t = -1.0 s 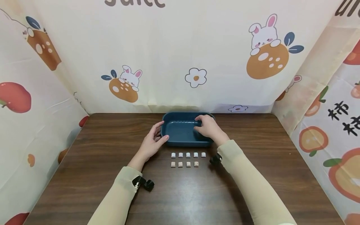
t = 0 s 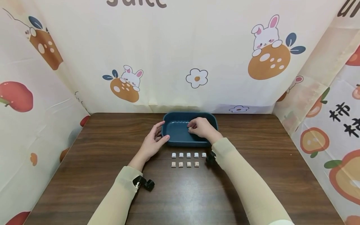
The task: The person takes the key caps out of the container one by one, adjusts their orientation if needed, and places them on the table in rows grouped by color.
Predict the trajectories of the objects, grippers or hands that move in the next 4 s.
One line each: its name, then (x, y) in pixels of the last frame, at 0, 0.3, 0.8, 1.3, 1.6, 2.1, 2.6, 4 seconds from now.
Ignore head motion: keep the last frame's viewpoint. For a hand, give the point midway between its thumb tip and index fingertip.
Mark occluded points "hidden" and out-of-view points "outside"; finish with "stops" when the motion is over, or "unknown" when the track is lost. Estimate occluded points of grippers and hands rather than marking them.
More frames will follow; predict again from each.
pale peach key cap: (190, 128) (190, 127) (190, 125) (197, 129) (202, 139) (205, 156) (206, 161) (205, 163)
right hand: (188, 129) (188, 128) (189, 126) (196, 131) (201, 140) (206, 157) (206, 164) (204, 166)

